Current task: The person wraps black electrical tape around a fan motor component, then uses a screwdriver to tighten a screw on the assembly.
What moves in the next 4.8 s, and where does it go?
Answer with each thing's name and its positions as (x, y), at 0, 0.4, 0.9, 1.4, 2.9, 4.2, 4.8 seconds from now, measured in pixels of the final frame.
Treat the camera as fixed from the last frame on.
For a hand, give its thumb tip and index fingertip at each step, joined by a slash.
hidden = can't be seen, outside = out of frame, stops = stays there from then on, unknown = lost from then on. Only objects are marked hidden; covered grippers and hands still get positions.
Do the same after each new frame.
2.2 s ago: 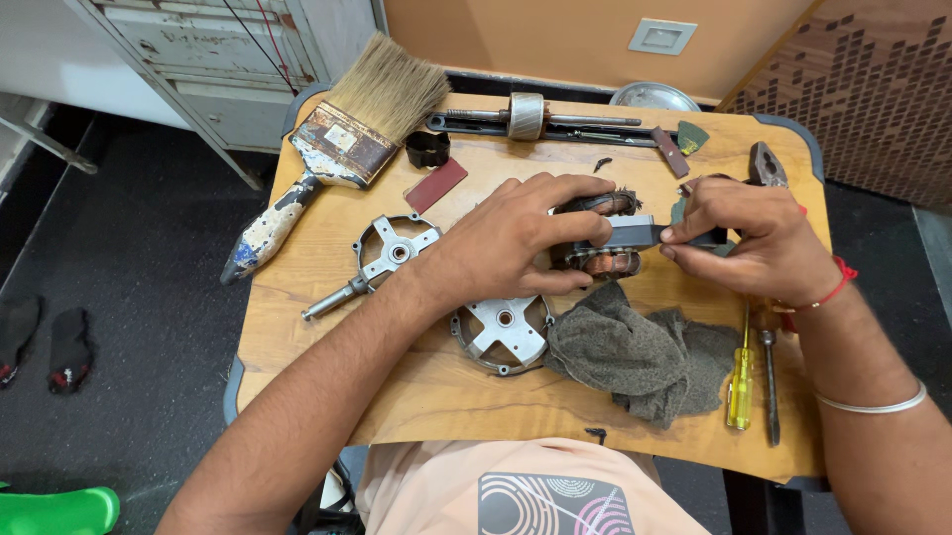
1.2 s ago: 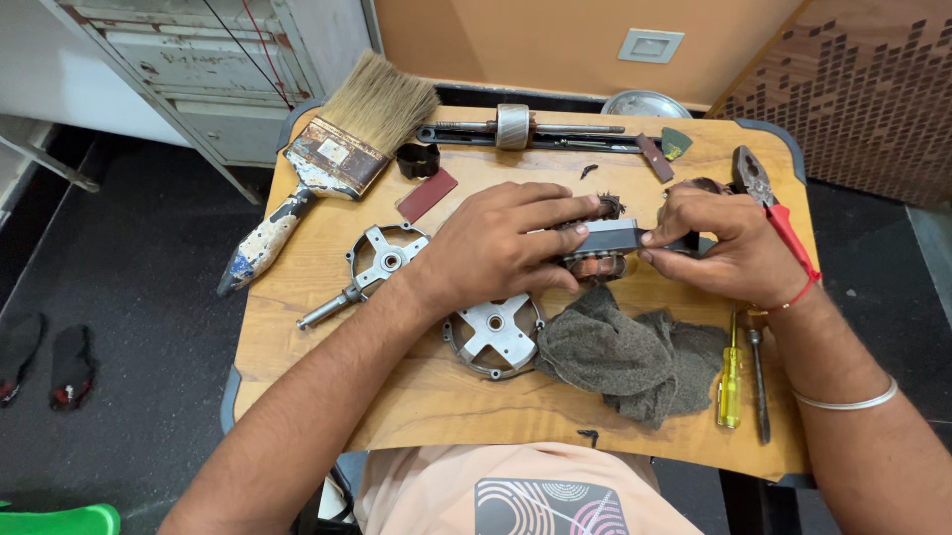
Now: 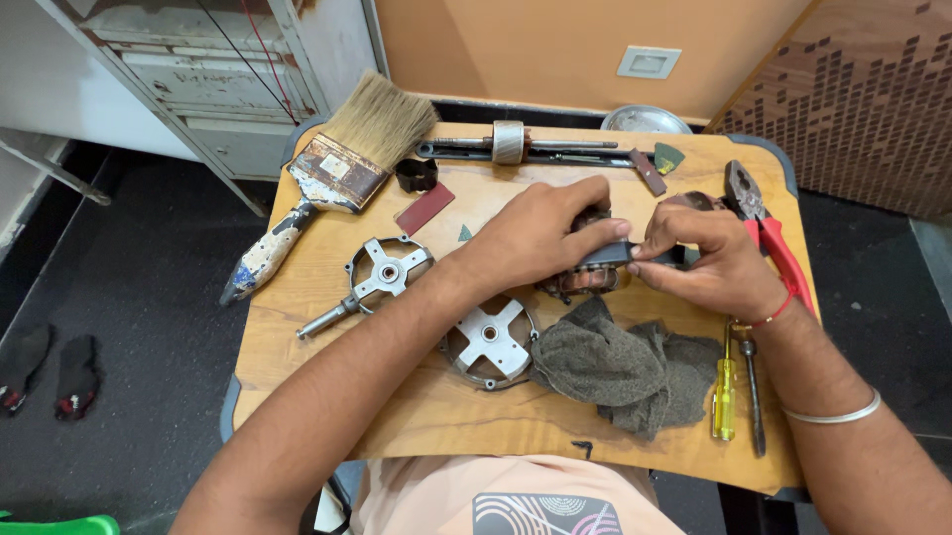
fan motor stator with copper windings: (591, 256) (584, 254) (582, 256) (585, 261) (562, 247) (562, 240) (561, 239)
black electrical tape roll: (672, 256) (669, 255) (669, 258) (668, 255) (566, 218) (673, 241) (679, 257)
left hand: (624, 230)/(596, 220) (583, 248)/(601, 202) (578, 246)/(595, 212) (640, 195)/(603, 206) (543, 281)/(565, 187) stops
right hand: (635, 271)/(648, 260) (634, 271)/(645, 261) (634, 272)/(647, 261) (635, 272)/(645, 258) (574, 223)/(574, 188) (639, 271)/(642, 240) (646, 279)/(656, 264)

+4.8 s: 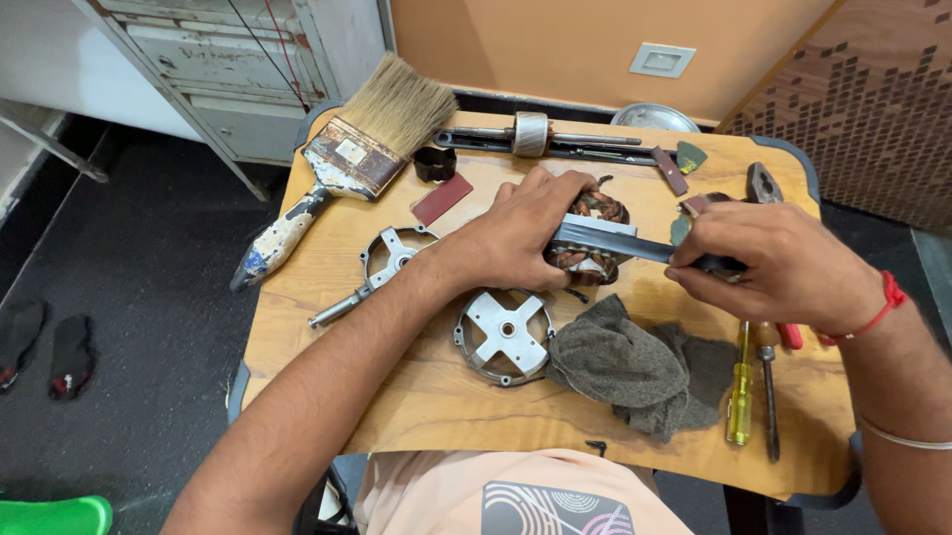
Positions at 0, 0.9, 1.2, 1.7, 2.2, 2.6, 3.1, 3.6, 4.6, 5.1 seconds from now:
black electrical tape roll: (717, 262) (717, 257) (716, 259) (714, 259) (712, 257) (709, 258) (691, 265) (685, 264) (673, 272) (674, 275)
left hand: (567, 281)/(594, 191) (567, 281)/(597, 186) (567, 279)/(596, 187) (567, 280)/(595, 188) (567, 278)/(599, 188) (567, 278)/(598, 187) (572, 289)/(602, 184) (616, 233)/(593, 189) (614, 290)/(594, 205) (603, 264)/(601, 203)
right hand: (680, 282)/(692, 267) (682, 277)/(693, 264) (679, 277)/(693, 264) (680, 279)/(691, 267) (677, 277)/(689, 265) (674, 278)/(686, 268) (654, 282)/(668, 271) (646, 279)/(661, 271) (640, 287)/(658, 280) (638, 289)/(656, 282)

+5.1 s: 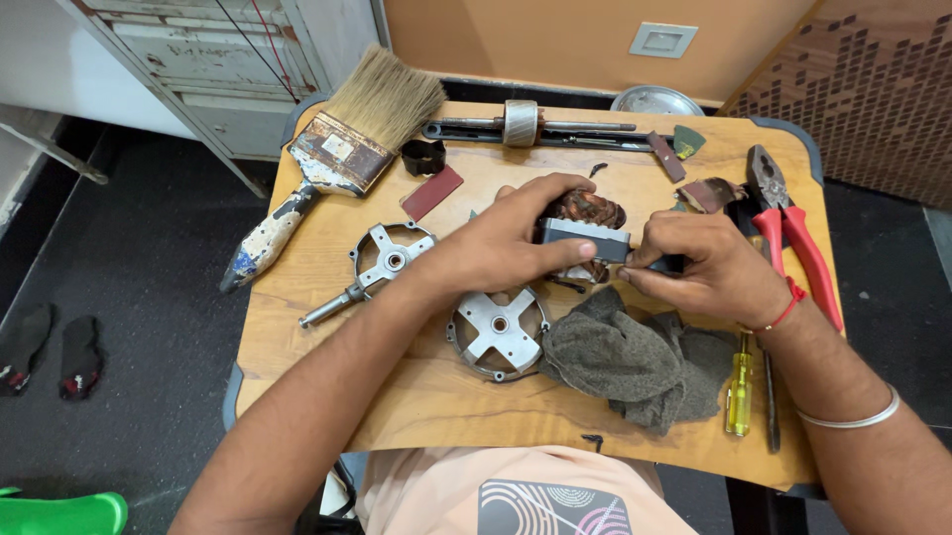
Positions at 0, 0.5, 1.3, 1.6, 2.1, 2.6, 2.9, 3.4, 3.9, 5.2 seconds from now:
fan motor stator with copper windings: (585, 235) (581, 241) (598, 231) (603, 232) (601, 222) (597, 223) (609, 222) (613, 223) (612, 226) (618, 221)
black electrical tape roll: (666, 263) (668, 262) (661, 255) (657, 254) (688, 236) (668, 220) (676, 215) (679, 213) (660, 207) (701, 192)
left hand: (592, 254)/(590, 191) (584, 247)/(586, 206) (634, 274)/(589, 182) (622, 271)/(598, 199) (617, 260)/(598, 188) (598, 243)/(590, 176) (578, 229)/(592, 164) (566, 230)/(606, 181) (568, 242)/(584, 212) (584, 236)/(593, 220)
right hand: (630, 279)/(648, 270) (631, 277)/(648, 267) (632, 267)/(645, 257) (628, 271)/(636, 254) (644, 257)/(674, 221) (638, 246)/(659, 215) (646, 239)/(666, 216) (650, 233)/(672, 213) (655, 235)/(663, 207) (712, 201)/(717, 181)

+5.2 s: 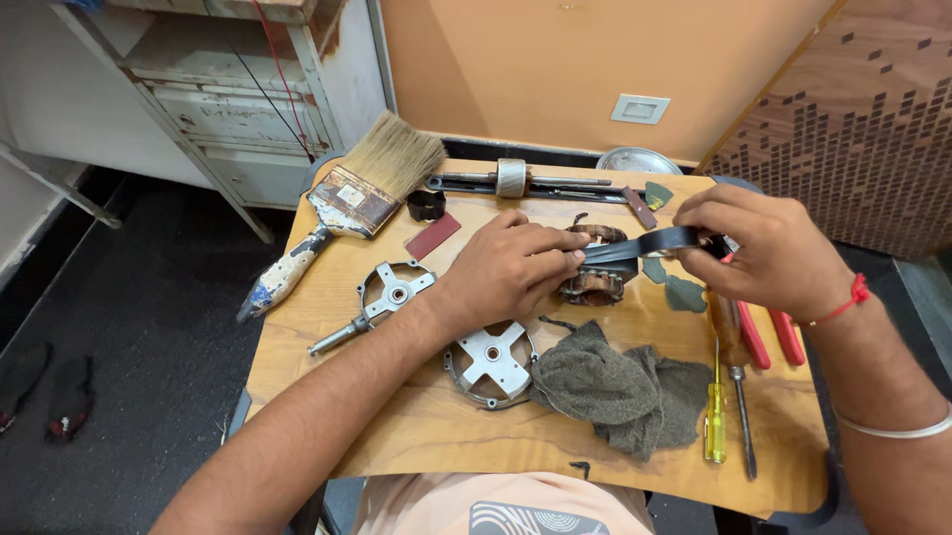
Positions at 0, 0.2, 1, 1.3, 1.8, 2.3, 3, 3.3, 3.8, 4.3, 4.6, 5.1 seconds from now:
black electrical tape roll: (671, 241) (676, 244) (683, 255) (685, 249) (684, 251) (694, 254) (688, 250) (684, 253) (687, 254) (696, 254) (698, 257) (698, 262)
left hand: (570, 278)/(578, 264) (569, 279)/(577, 265) (617, 285)/(608, 253) (621, 288)/(617, 253) (620, 287)/(627, 254) (620, 287)/(626, 250) (618, 286)/(620, 257) (619, 288)/(625, 257) (617, 291)/(629, 258) (609, 284)/(615, 241) (595, 289)/(604, 251) (592, 289)/(595, 269)
right hand: (681, 249)/(684, 232) (690, 253)/(690, 232) (697, 262)/(695, 243) (694, 250)/(695, 234) (695, 254)/(696, 238) (704, 251)/(706, 240) (693, 250)/(697, 239) (689, 253)/(693, 242) (697, 254)/(702, 242) (707, 254)/(713, 243) (711, 256)/(715, 247) (709, 265)/(713, 253)

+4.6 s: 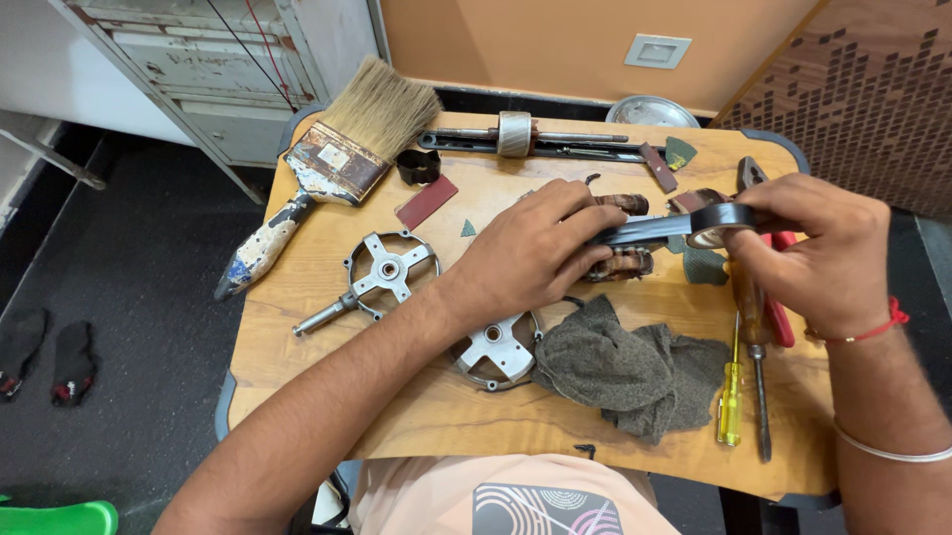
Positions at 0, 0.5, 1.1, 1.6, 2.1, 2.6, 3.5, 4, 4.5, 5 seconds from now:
fan motor stator with copper windings: (620, 239) (620, 239) (621, 238) (621, 243) (632, 247) (622, 260) (605, 242) stops
black electrical tape roll: (720, 223) (719, 229) (705, 234) (701, 239) (701, 239) (694, 240) (708, 229) (689, 230) (693, 228) (686, 232)
yellow tester screwdriver: (730, 394) (730, 394) (730, 394) (730, 394) (730, 394) (730, 394) (728, 396) (738, 322) (910, 280) (788, 170)
left hand: (604, 262)/(616, 219) (601, 262)/(605, 239) (576, 292)/(654, 239) (596, 273)/(603, 252) (608, 279)/(678, 240) (621, 270)/(642, 255) (711, 239)/(684, 247) (704, 223)/(689, 247) (707, 226)/(680, 250) (703, 221)/(687, 247)
right hand: (735, 222)/(741, 211) (732, 232)/(737, 219) (719, 242)/(719, 220) (716, 249)/(716, 222) (710, 250)/(711, 224) (708, 250)/(706, 223) (727, 358)/(749, 362) (748, 372)/(760, 338) (922, 291)/(942, 265) (761, 150)/(806, 153)

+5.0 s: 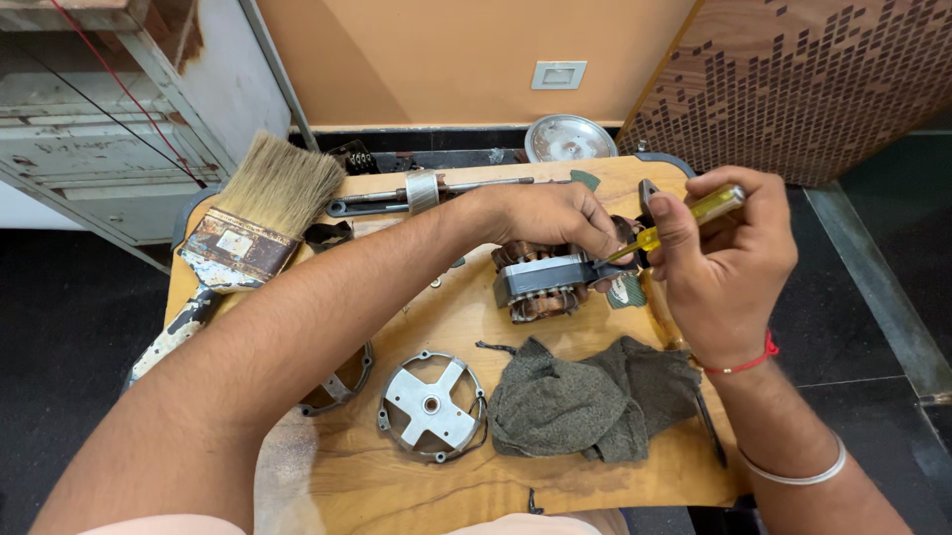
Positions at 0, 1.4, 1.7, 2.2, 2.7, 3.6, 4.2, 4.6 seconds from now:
black electrical tape roll: (613, 265) (618, 263) (608, 265) (614, 261) (613, 265) (616, 215) (618, 176) (530, 201)
yellow tester screwdriver: (684, 220) (704, 216) (661, 229) (735, 235) (674, 258) (652, 248) (662, 334) hidden
left hand: (625, 254)/(617, 277) (617, 255)/(611, 275) (611, 253)/(616, 268) (617, 252)/(612, 272) (626, 259)/(623, 275) (629, 243)/(621, 261) (623, 148)/(624, 180) (554, 211)/(552, 225)
right hand: (661, 196)/(699, 195) (666, 187)/(714, 190) (628, 198)/(672, 196) (693, 205)/(743, 210) (630, 233)/(668, 228) (613, 232)/(647, 233) (636, 341)/(672, 344) (585, 301)/(591, 250)

